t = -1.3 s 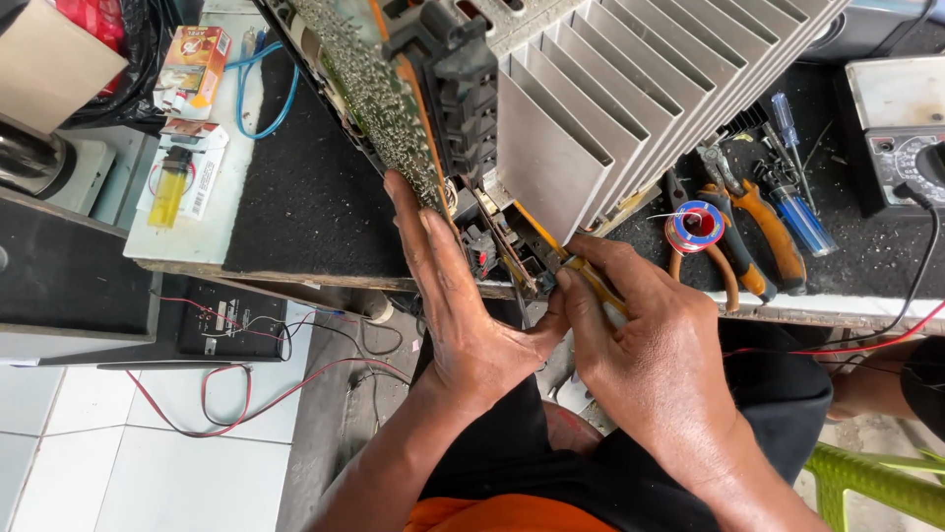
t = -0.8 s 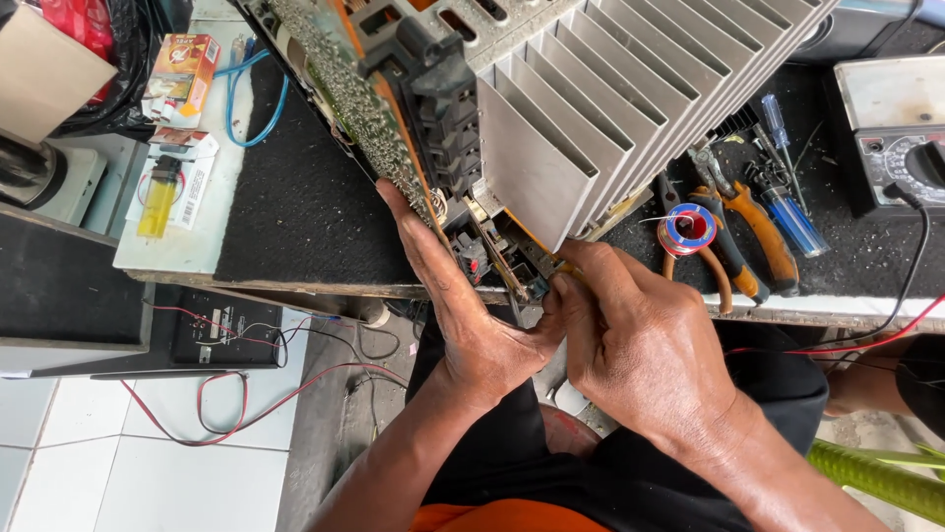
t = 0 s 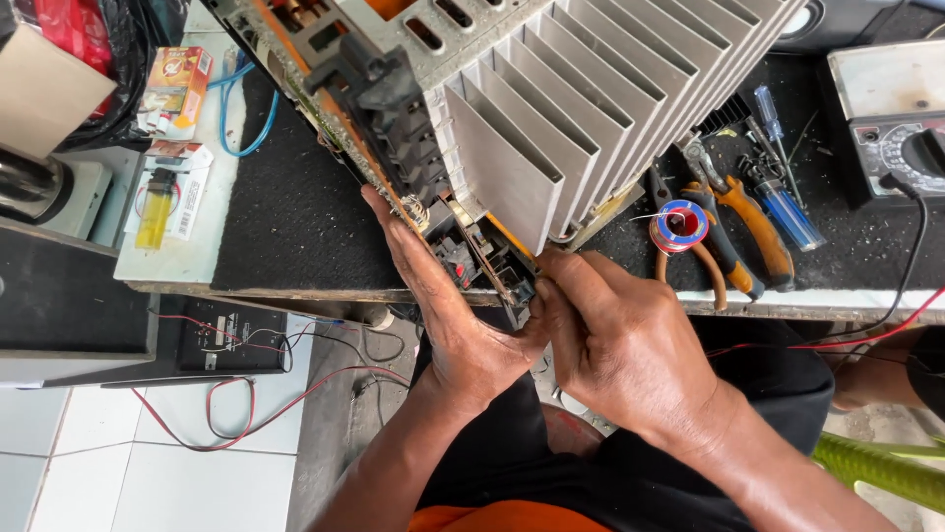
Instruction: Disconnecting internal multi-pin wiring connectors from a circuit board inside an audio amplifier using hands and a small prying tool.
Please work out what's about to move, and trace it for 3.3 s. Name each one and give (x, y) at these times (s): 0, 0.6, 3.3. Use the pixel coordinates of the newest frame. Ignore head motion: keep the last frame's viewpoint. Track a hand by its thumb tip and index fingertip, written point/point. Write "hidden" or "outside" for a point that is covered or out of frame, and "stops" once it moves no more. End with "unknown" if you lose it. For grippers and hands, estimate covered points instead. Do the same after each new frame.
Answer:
orange-handled screwdriver: (655, 258) (732, 248) (807, 232)
left hand: (554, 289)/(394, 224) (496, 320)/(342, 247) outside
right hand: (553, 284)/(537, 261) (754, 320)/(766, 285) outside

